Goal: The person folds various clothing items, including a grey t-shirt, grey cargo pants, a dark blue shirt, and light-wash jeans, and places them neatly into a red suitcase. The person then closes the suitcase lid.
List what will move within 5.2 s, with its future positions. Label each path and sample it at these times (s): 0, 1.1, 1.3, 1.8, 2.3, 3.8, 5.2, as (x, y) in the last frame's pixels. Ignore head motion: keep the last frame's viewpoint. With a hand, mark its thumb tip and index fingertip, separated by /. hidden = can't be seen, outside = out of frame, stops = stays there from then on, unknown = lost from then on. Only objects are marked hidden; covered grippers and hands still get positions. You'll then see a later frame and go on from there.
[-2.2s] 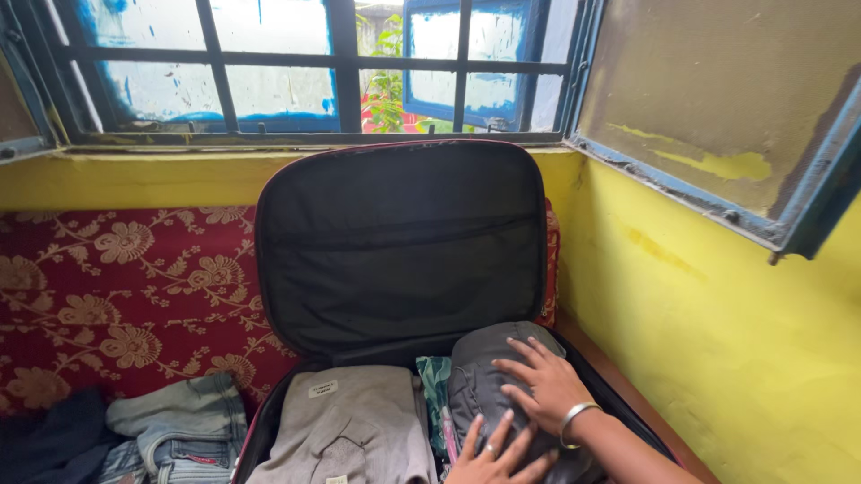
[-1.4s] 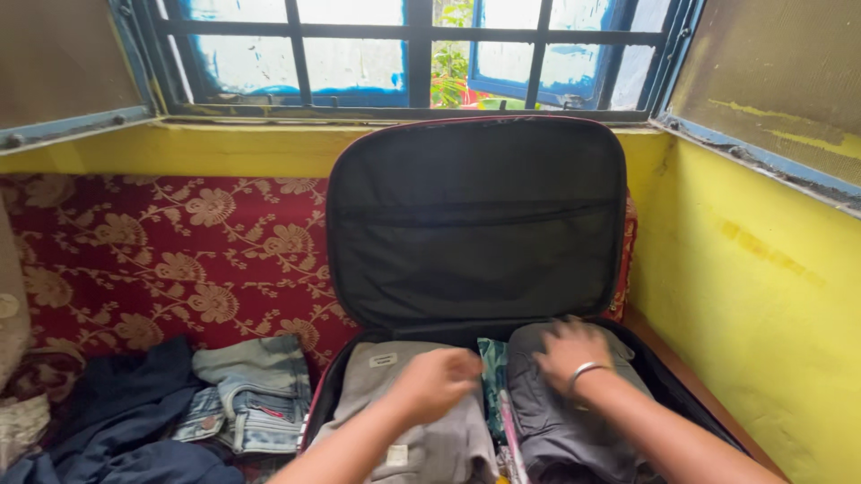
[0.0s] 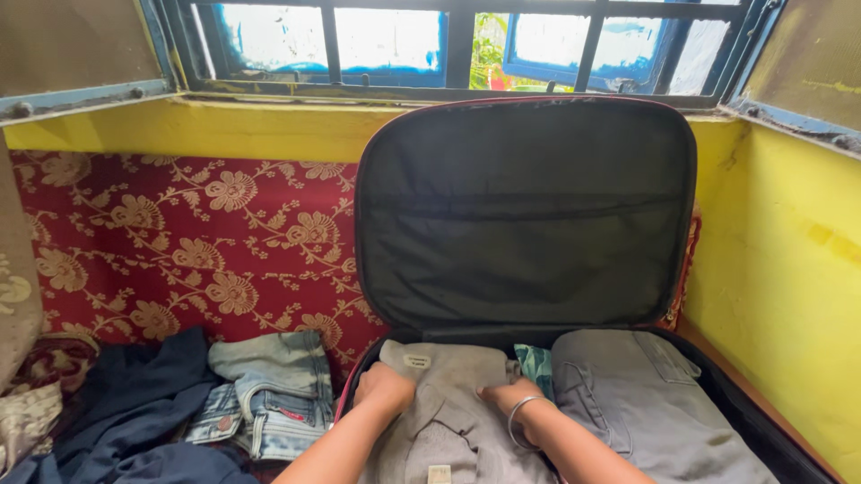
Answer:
light grey folded t-shirt: (444, 417) (443, 386) (441, 402) (454, 325) (448, 375) (442, 414) (464, 409)
left hand: (407, 378)/(386, 380) (393, 339)/(389, 327) (407, 386)/(391, 390) (421, 304)/(413, 286) (403, 358)/(402, 367) (438, 395)/(368, 362) (439, 383)/(405, 350)
right hand: (480, 391)/(499, 391) (503, 341)/(496, 336) (487, 388)/(496, 400) (520, 313)/(516, 294) (503, 347)/(500, 354) (472, 391)/(499, 403) (502, 406)/(507, 379)

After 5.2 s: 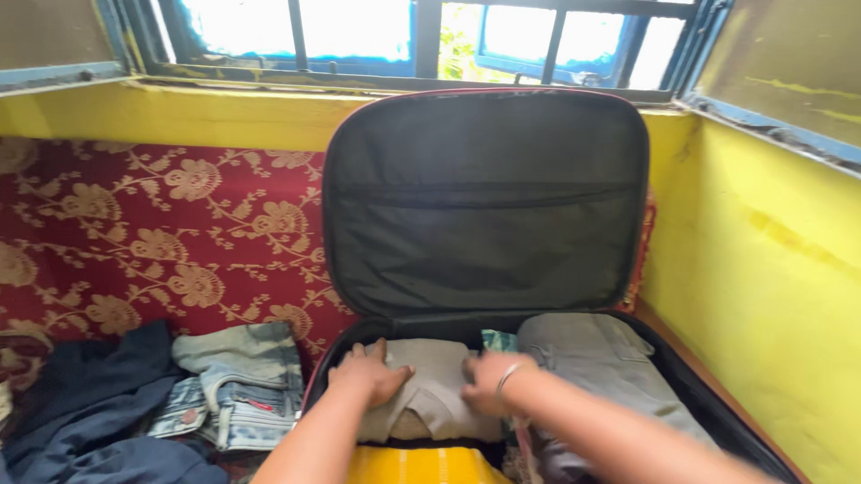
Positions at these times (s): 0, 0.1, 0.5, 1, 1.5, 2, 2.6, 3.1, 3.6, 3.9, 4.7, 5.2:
light grey folded t-shirt: (428, 389) (444, 389) (413, 371) stops
grey cargo pants: (605, 383) (605, 383) (613, 400) (629, 367) (602, 334) (592, 318) (606, 320) (603, 340) (604, 417) (594, 423) (423, 421) (415, 421)
pink and white leaf-print cloth: (522, 434) (522, 434) (522, 434) (522, 434) (522, 434) (641, 468) (656, 471) (660, 475) (626, 433) stops
left hand: (411, 370)/(378, 339) (417, 359)/(399, 335) (569, 354)/(522, 363) (601, 321)/(544, 312) (541, 295)/(520, 291) (510, 281)/(505, 279) (511, 279)/(511, 283) (513, 290)/(516, 293) (561, 355)/(568, 385) (528, 354)/(525, 430) (377, 380)/(375, 399) (345, 383)/(323, 358)
right hand: (472, 390)/(477, 365) (511, 367)/(514, 340) (618, 358)/(652, 375) (628, 317)/(637, 331) (627, 277)/(616, 307) (693, 467)/(662, 391) (741, 455)/(719, 439) (706, 424)/(694, 413) (684, 339)/(632, 367) (663, 367)/(632, 358) (522, 424)/(513, 413) (504, 406)/(487, 429)

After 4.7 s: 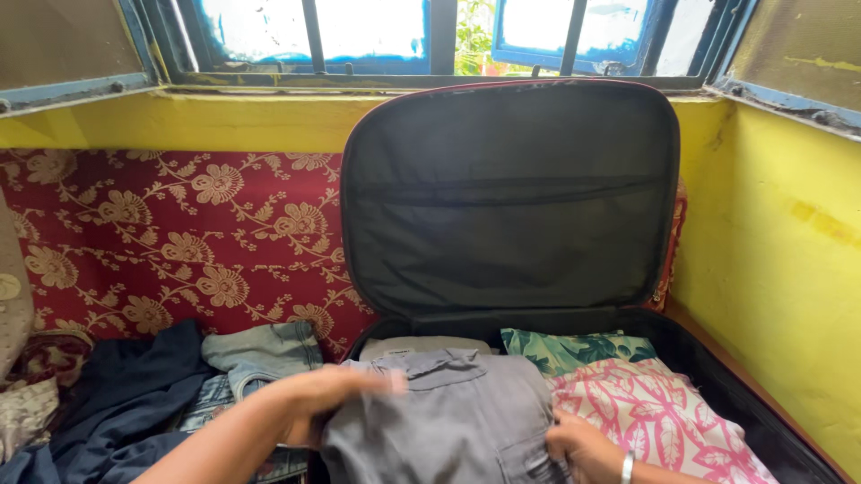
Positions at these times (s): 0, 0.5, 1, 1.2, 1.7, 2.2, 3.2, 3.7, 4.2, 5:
grey cargo pants: (444, 423) (437, 424) (452, 445) (451, 448) (443, 450) (442, 452) (436, 457) outside (455, 478) (420, 467)
left hand: (397, 382)/(395, 401) (365, 386)/(342, 360) (352, 456)/(342, 409) (354, 462)/(348, 417) outside/(415, 405) (384, 471)/(412, 423) outside/(428, 402) outside/(427, 411) outside/(438, 417) outside/(383, 392)
right hand: (543, 425)/(534, 414) (526, 408)/(508, 431) (520, 480)/(535, 434) outside/(538, 453) outside/(475, 420) outside/(469, 437) outside/(455, 417) outside/(460, 428) outside/(463, 429) (453, 480)/(448, 399)

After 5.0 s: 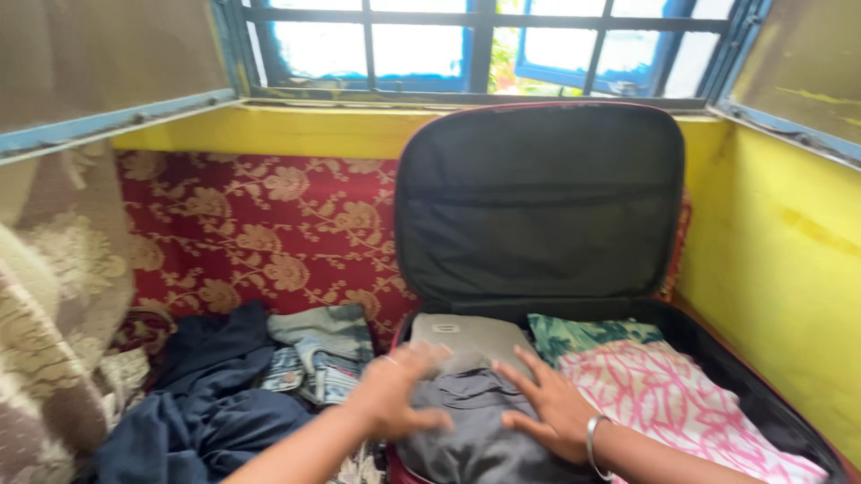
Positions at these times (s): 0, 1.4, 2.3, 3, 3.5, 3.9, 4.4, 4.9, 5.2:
dark navy trousers: (202, 401) (253, 382) (773, 142) outside outside outside outside outside hidden
left hand: (446, 428)/(446, 350) (228, 307)/(216, 296) unknown
right hand: (503, 421)/(497, 361) (293, 324)/(296, 303) unknown

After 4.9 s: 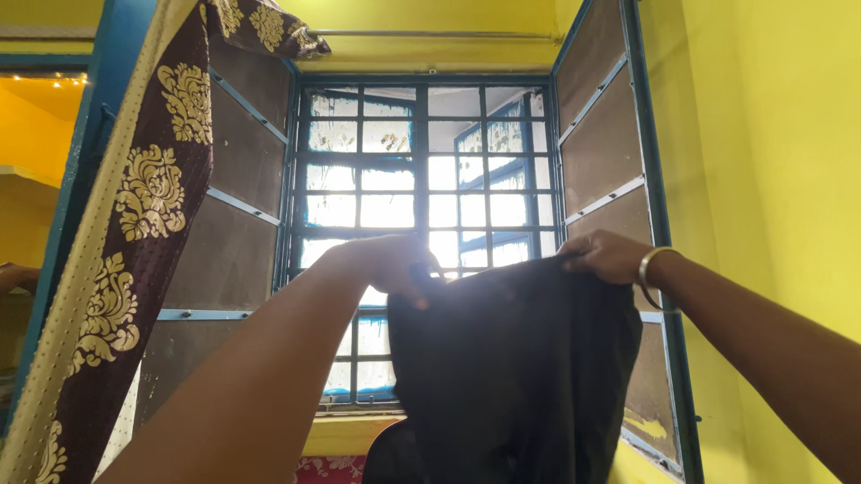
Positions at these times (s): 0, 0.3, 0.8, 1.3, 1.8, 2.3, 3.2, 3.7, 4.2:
dark navy trousers: (511, 376) (477, 384) (493, 340) (548, 320) (518, 338) (540, 345) (559, 334) (579, 324) (609, 323)
left hand: (423, 300)/(441, 282) (382, 256)/(388, 258) (382, 235)/(398, 231) (390, 247)/(367, 232) (373, 221)/(364, 218) (463, 218)/(467, 206) (510, 235)/(518, 251) (446, 313)/(483, 314) (604, 371)/(595, 361)
right hand: (564, 267)/(557, 261) (570, 367)/(584, 379) (580, 233)/(597, 198) (607, 183)/(621, 163) (613, 213)/(623, 203) (518, 180)/(522, 186) (523, 170)/(535, 166) (603, 134)/(620, 137) (563, 167)/(587, 143)

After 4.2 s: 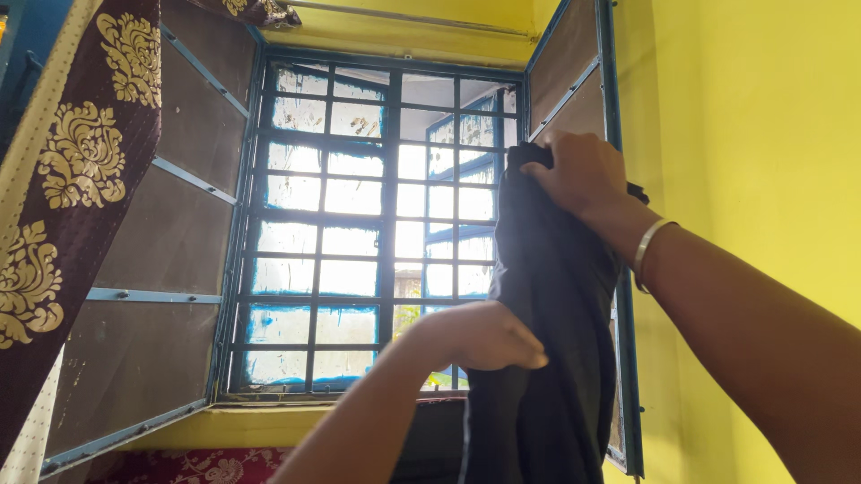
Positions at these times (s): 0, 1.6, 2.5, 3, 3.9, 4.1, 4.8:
dark navy trousers: (554, 323) (490, 313) (477, 395) (458, 411) (511, 407) (515, 410) (495, 408)
left hand: (546, 367)/(539, 357) (381, 329)/(380, 339) (382, 451)/(382, 453) (360, 426)/(391, 438) outside outside outside
right hand: (522, 171)/(546, 150) (581, 162)/(610, 148) (488, 217)/(513, 205) (492, 221)/(517, 203) (496, 228)/(520, 213) (502, 224)/(528, 212) (539, 212)/(569, 203)

